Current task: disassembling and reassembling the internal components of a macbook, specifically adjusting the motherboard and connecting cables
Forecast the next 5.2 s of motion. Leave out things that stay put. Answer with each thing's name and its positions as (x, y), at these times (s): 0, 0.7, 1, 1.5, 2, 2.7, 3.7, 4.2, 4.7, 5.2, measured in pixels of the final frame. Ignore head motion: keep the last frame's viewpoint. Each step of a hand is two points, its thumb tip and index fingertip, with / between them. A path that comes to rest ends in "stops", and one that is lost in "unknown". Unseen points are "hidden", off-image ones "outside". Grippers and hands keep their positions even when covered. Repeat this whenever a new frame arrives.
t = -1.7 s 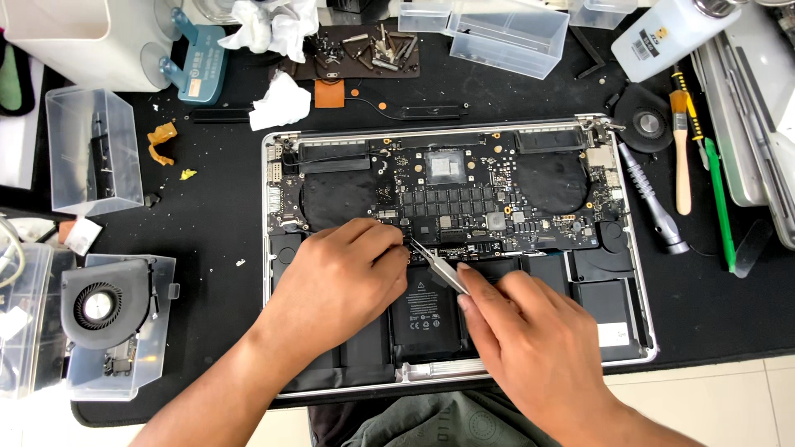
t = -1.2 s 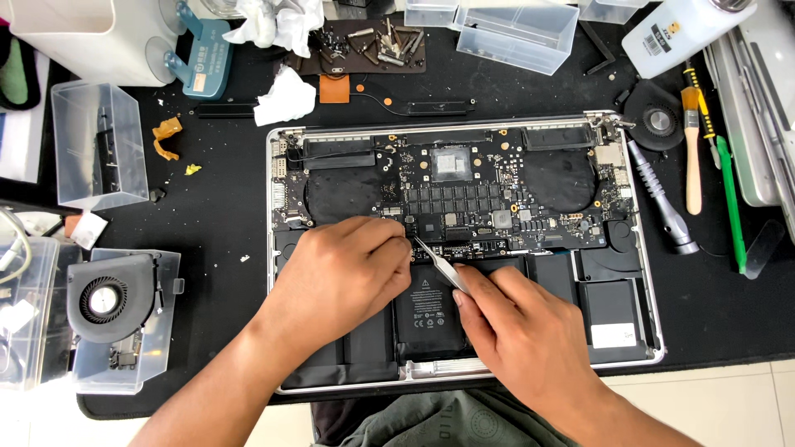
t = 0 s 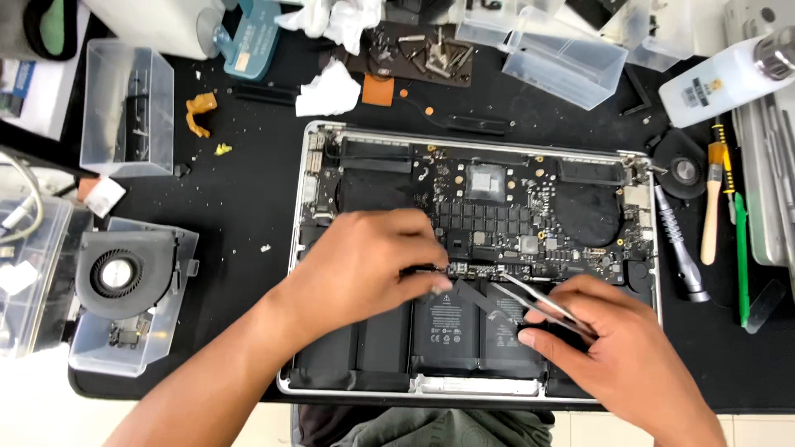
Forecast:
metal tweezers: (548, 309) (545, 318) (555, 317) (539, 311) (525, 302) (549, 244) (538, 245) (531, 242) (531, 241) (522, 245)
black flex cable: (479, 299) (491, 308) (492, 309) (488, 311) (482, 313) (489, 265) (480, 268) stops
left hand: (446, 284)/(439, 268) (463, 294)/(466, 285) (462, 293)/(461, 289) (460, 294)/(460, 290) (457, 298)/(464, 289) (443, 264)/(440, 271) (449, 263)/(443, 268) (448, 263)/(440, 267) stops
right hand: (528, 335)/(534, 319) (528, 348)/(528, 329) (531, 345)/(540, 323) (513, 345)/(517, 331) (511, 335)/(515, 337) (533, 274)/(532, 265) (514, 270)/(514, 280) stops

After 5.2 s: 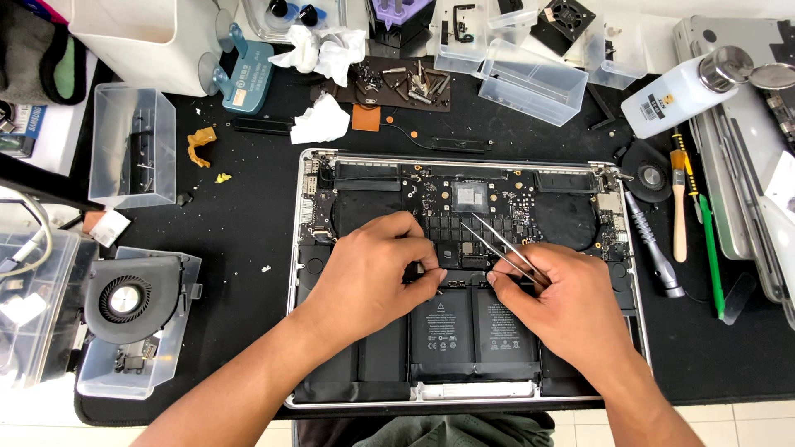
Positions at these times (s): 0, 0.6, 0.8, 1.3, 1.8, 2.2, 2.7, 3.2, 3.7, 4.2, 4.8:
metal tweezers: (507, 251) (505, 250) (518, 248) (533, 219) (446, 246) (445, 265) (444, 263) (442, 264) (441, 280) (436, 269) (549, 174)
left hand: (438, 271)/(428, 274) (436, 271)/(425, 275) (437, 273)/(424, 275) (392, 219)/(375, 221) (413, 267)/(378, 236) (408, 277)/(384, 233) (402, 262)/(386, 235) (403, 267)/(385, 235) (408, 287)/(386, 236) (401, 292)/(381, 235) (415, 319)/(395, 289)
right hand: (496, 277)/(500, 281) (494, 275)/(510, 280) (501, 276)/(517, 273) (509, 249)/(516, 254) (447, 272)/(442, 263) (439, 286)/(429, 269) (439, 284)/(428, 269) (441, 285)/(434, 270) (451, 290)/(432, 272) (443, 289)/(431, 272) (551, 209)/(523, 196)

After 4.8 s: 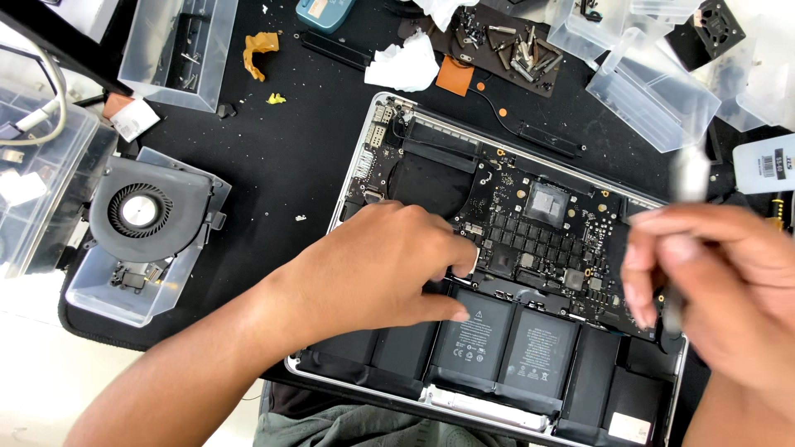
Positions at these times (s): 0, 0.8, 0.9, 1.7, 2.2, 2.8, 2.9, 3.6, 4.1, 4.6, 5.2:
metal tweezers: (686, 211) (603, 203) (595, 178) (486, 204) (419, 239) (403, 249) (404, 246) (406, 254) (406, 266) (393, 261) (417, 244)
left hand: (458, 321)/(445, 281) (451, 305)/(460, 279) (452, 302)/(465, 273) (412, 268)/(378, 266) (421, 237)/(423, 223) (410, 227)/(409, 233) (407, 225)/(402, 235) (423, 242)/(418, 236) (413, 252)/(413, 242) (419, 249)/(413, 237) (434, 238)/(426, 219)
right hand: (668, 251)/(640, 226) (580, 241)/(541, 252) (565, 215)/(533, 221) (467, 243)/(469, 248) (423, 273)/(424, 270) (412, 286)/(448, 272) (410, 279)/(439, 270) (416, 282)/(447, 276) (420, 290)/(452, 284) (412, 288)/(448, 281) (422, 274)/(434, 277)

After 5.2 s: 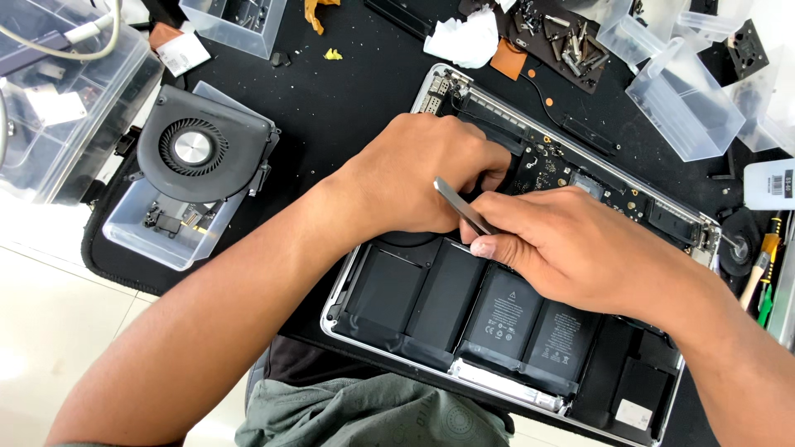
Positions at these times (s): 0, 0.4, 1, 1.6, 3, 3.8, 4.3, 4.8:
metal tweezers: (470, 214) (472, 211) outside (743, 230) (760, 232) (725, 234) (713, 236) (696, 239)
left hand: (478, 212)/(472, 193) (478, 220)/(475, 192) (501, 224)/(511, 200) (553, 225)/(556, 223) (555, 225)/(571, 195) (536, 207)/(538, 190) (484, 189)/(512, 181) (458, 197)/(507, 191)
right hand: (475, 242)/(479, 248) (479, 240)/(480, 244) outside (693, 253)/(695, 233) (708, 262)/(726, 219) (707, 250)/(703, 224) (695, 250)/(697, 221) (683, 253)/(691, 226)

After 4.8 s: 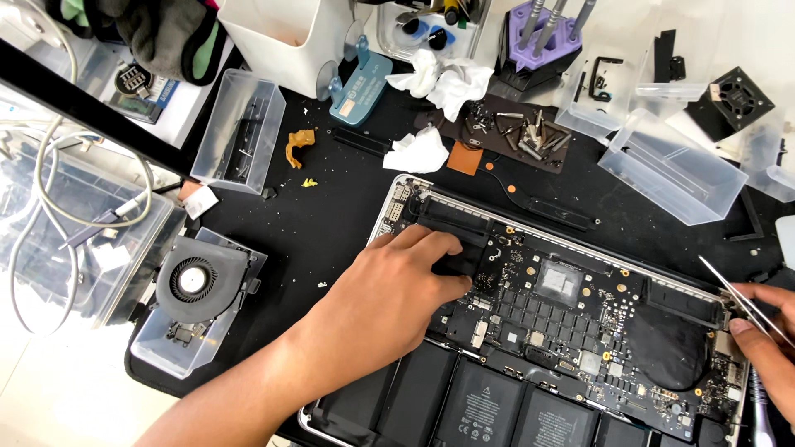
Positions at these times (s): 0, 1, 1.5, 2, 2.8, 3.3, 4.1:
metal tweezers: (745, 304) hidden hidden outside (793, 363) (791, 335) (791, 335)
left hand: (413, 297)/(462, 286) (435, 320)/(459, 288) (425, 301)/(454, 302) (442, 334)/(454, 302) (454, 331)/(483, 278) (480, 347)/(506, 283) (372, 190)/(377, 193)

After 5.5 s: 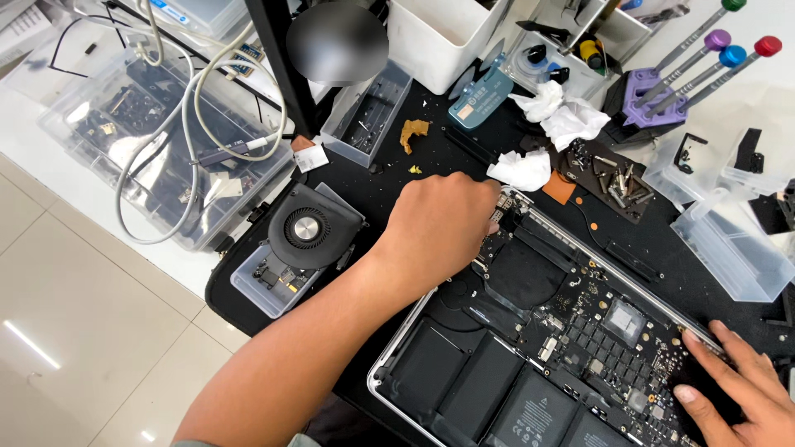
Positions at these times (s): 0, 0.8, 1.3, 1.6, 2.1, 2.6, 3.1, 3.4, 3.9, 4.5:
left hand: (486, 226)/(470, 215) (519, 247)/(487, 215) (510, 241)/(475, 219) (515, 246)/(480, 225) (525, 259)/(507, 217) (573, 299)/(571, 273) (557, 309)/(563, 274) (550, 305)/(557, 268) (550, 292)/(553, 255) (533, 280)/(520, 253)
right hand: (683, 387)/(693, 335) (711, 407)/(724, 355) (774, 415)/(767, 371) outside outside outside outside outside outside outside

